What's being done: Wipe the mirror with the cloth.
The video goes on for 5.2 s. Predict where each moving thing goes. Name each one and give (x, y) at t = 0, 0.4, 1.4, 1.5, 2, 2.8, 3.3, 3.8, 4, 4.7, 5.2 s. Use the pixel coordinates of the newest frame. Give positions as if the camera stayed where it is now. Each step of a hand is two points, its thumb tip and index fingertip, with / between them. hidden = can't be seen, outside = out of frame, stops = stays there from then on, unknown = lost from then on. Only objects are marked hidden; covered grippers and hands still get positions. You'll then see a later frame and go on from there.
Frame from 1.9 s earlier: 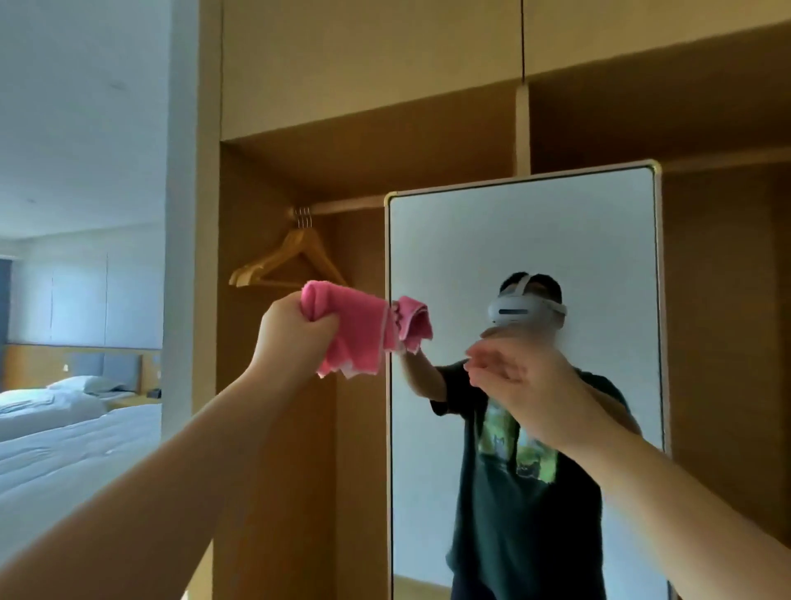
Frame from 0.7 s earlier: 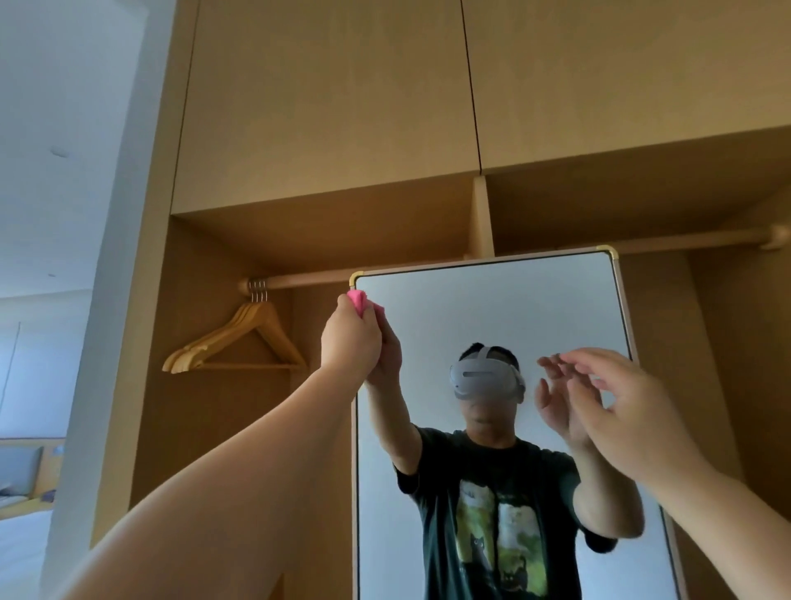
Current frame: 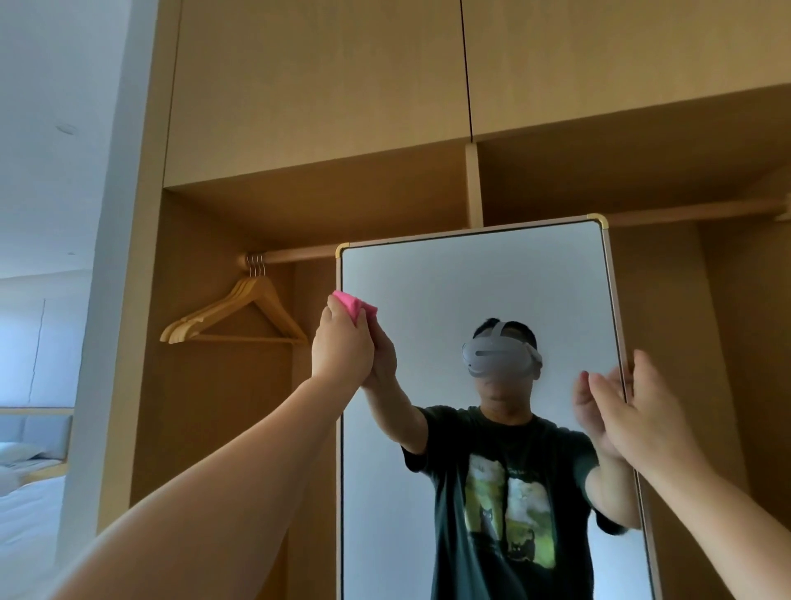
pink cloth: (347, 304) (347, 340) (343, 404) (343, 413) (344, 443) (341, 509) (342, 556) outside outside outside outside
left hand: (358, 303)/(342, 295) (357, 337)/(346, 332) (355, 406)/(346, 391) (357, 412)/(352, 399) (357, 442)/(354, 427) (355, 513)/(363, 489) (355, 558)/(370, 535) outside/(369, 589) outside outside outside
right hand: (594, 374)/(613, 370) (604, 405)/(612, 405) (603, 489)/(616, 511) (603, 497)/(614, 519) (605, 522)/(619, 530) (613, 584)/(623, 598) outside outside outside outside outside

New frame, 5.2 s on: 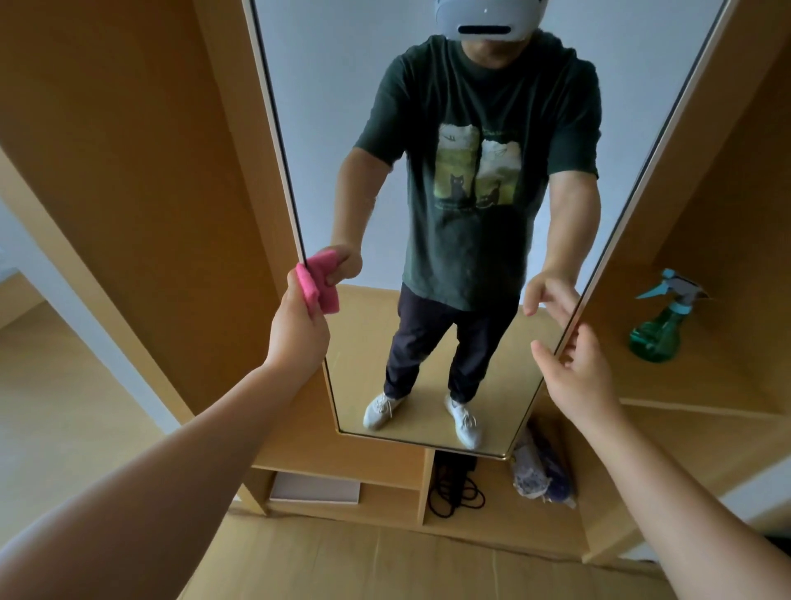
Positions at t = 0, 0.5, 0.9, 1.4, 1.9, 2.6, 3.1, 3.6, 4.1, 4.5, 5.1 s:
pink cloth: (308, 287) (313, 320) (316, 343) (321, 368) (325, 393) (332, 419) (335, 429) (351, 445) (392, 450) (424, 451) (454, 453)
left hand: (314, 286)/(319, 275) (320, 320)/(318, 301) (321, 354)/(323, 322) (325, 378)/(328, 347) (330, 405)/(333, 377) (336, 426)/(341, 400) (339, 431)/(344, 415) (359, 465)/(349, 430) (395, 468)/(394, 438) (425, 466)/(420, 437) (457, 464)/(447, 440)
right hand: (532, 340)/(556, 321) (523, 376)/(563, 355) (516, 398)/(550, 377) (506, 420)/(531, 401) (519, 458)/(527, 427) (513, 467)/(516, 430) (513, 470)/(512, 441) (512, 467)/(510, 436) (510, 464)/(509, 427) (508, 462)/(511, 420) (521, 470)/(512, 420)

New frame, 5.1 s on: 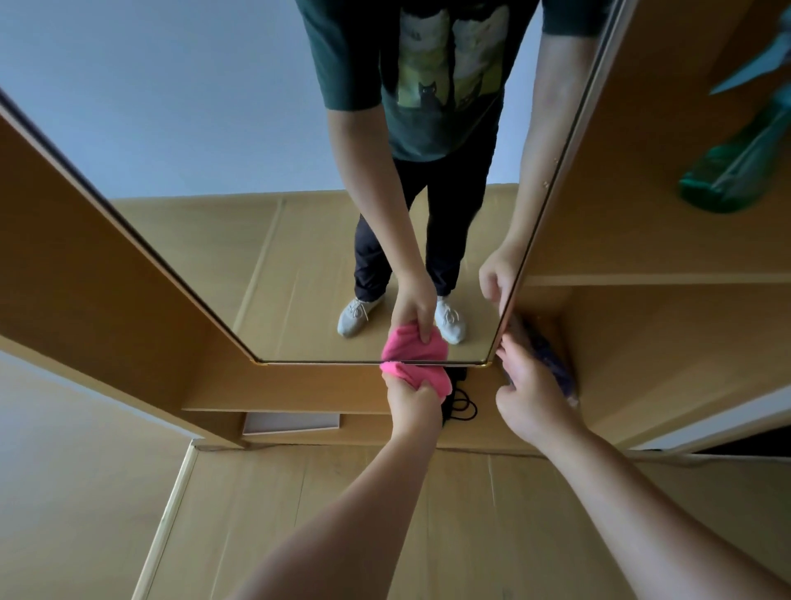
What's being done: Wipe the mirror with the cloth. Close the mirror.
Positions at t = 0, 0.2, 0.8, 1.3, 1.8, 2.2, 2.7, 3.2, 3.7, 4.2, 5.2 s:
pink cloth: (418, 377) (440, 379) (420, 395) (297, 364) hidden hidden hidden hidden hidden hidden hidden
full-length framed mirror: (334, 167) (334, 167) (334, 167) (334, 167) (334, 167) (334, 167) outside hidden hidden hidden hidden
left hand: (421, 392)/(409, 361) (442, 391)/(433, 362) (409, 443)/(423, 376) (270, 337)/(287, 285) unknown
right hand: (509, 393)/(496, 326) (510, 392)/(497, 327) (534, 379)/(528, 316) (375, 343)/(363, 259) unknown

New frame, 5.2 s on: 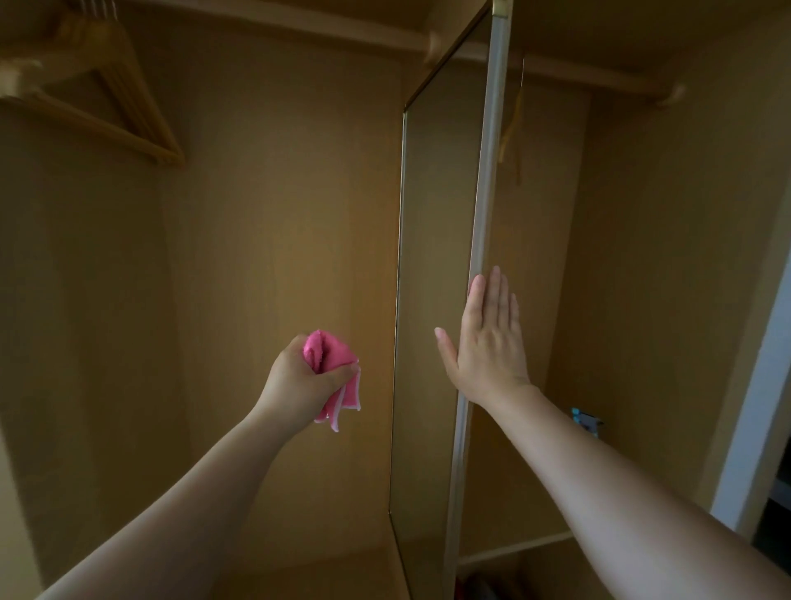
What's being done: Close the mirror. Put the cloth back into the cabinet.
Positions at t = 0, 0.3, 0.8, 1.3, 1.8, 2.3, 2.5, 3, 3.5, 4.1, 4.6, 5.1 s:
pink cloth: (332, 375) (334, 369) (350, 373) (516, 402) (593, 427) (568, 433) (566, 434) (562, 457) (563, 472) outside outside outside
full-length framed mirror: (438, 315) (430, 312) (427, 311) (456, 460) stops
green spray bottle: (586, 423) (586, 423) (586, 423) (586, 423) (586, 423) (586, 423) (586, 423) (630, 430) (647, 445) outside outside outside
left hand: (351, 368)/(335, 354) (352, 362)/(338, 347) (369, 367)/(355, 351) (538, 399)/(524, 379) (611, 422)/(590, 405) (580, 430)/(569, 419) (577, 431)/(564, 422) (572, 452)/(554, 444) (572, 465)/(555, 450) outside outside outside
right hand: (441, 325)/(484, 273) (426, 321)/(472, 270) (424, 320)/(466, 267) (576, 365)/(583, 333) (662, 397)/(661, 369) (622, 428)/(624, 396) (598, 427)/(595, 397) (580, 431)/(587, 431) (584, 442)/(592, 441) (516, 576)/(515, 564) outside/(367, 590) (320, 599)/(328, 591)

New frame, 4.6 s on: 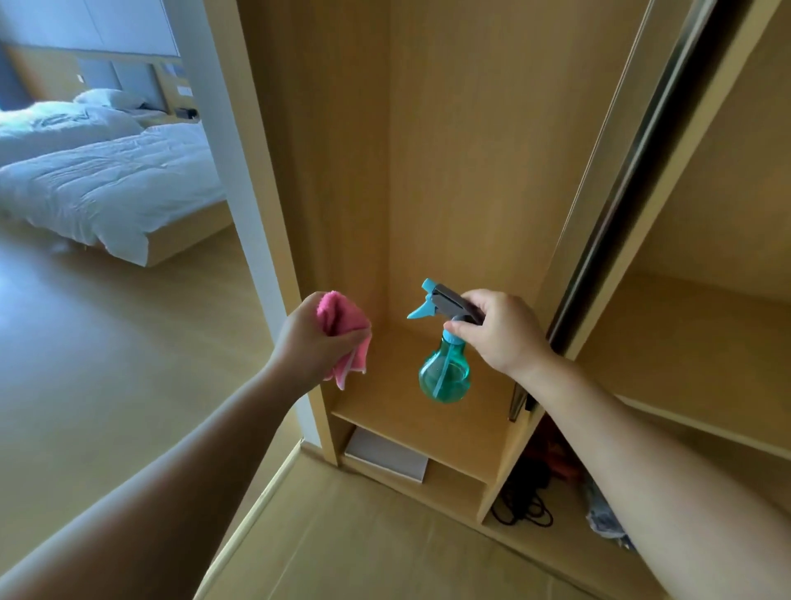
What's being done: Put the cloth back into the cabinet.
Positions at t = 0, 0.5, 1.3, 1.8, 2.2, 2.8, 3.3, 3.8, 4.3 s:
pink cloth: (346, 335) (347, 308) (366, 446) (383, 481) (388, 473) (389, 473) (386, 473) (381, 474) (374, 474)
green spray bottle: (445, 351) (419, 337) (405, 467) (427, 498) (438, 488) (439, 486) (451, 473) stops
left hand: (367, 330)/(353, 316) (363, 312)/(354, 297) (368, 455)/(369, 446) (388, 485)/(388, 477) (394, 475)/(392, 472) (397, 474)/(392, 470) (394, 476)/(389, 470) (387, 474)/(385, 467) (377, 477)/(380, 457)
right hand: (445, 322)/(451, 316) (425, 320)/(434, 320) (414, 467)/(419, 470) (434, 493)/(435, 491) (444, 480)/(446, 476) (424, 513)/(436, 494) (430, 499)/(445, 478) (397, 486)/(395, 477) (361, 489)/(377, 465)

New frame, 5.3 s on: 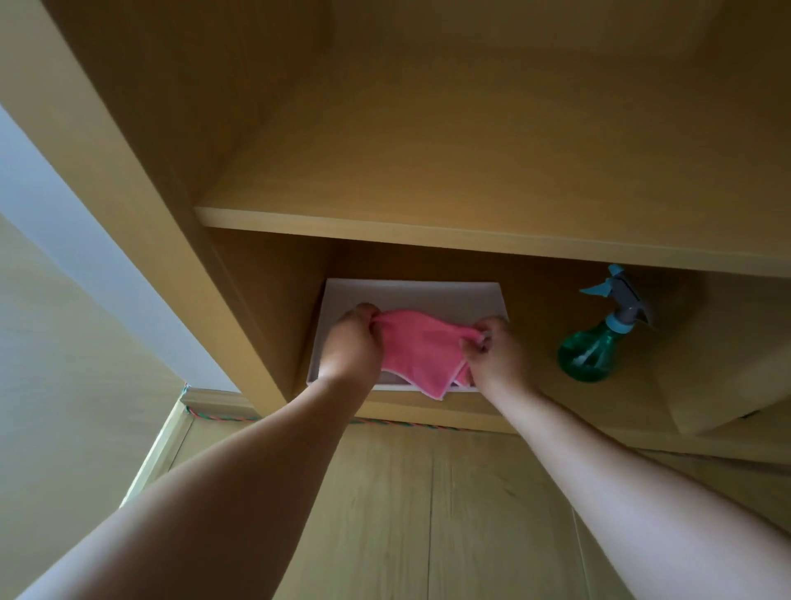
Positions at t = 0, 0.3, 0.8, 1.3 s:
pink cloth: (424, 349) (413, 340) (403, 337) (407, 344)
left hand: (365, 324)/(380, 313) (362, 342)/(374, 311) (385, 370)/(379, 341) (383, 396)/(379, 375)
right hand: (463, 336)/(467, 328) (443, 352)/(444, 323) (430, 372)/(436, 345) (448, 392)/(436, 373)

